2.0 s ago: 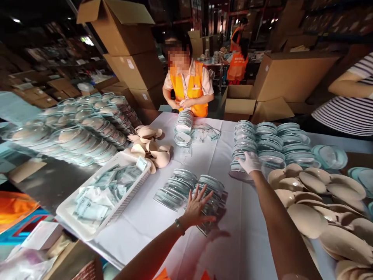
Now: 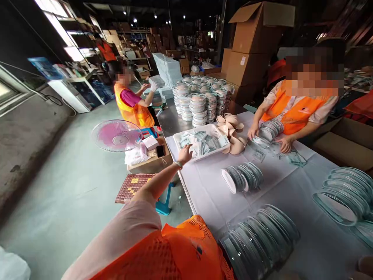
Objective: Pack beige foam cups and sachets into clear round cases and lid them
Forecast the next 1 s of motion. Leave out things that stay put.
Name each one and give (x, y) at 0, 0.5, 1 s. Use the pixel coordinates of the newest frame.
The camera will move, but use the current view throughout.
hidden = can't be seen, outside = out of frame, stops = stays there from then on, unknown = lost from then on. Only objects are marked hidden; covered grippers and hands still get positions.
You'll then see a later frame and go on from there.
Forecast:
handful of sachets: (188, 145) (213, 175) (261, 231)

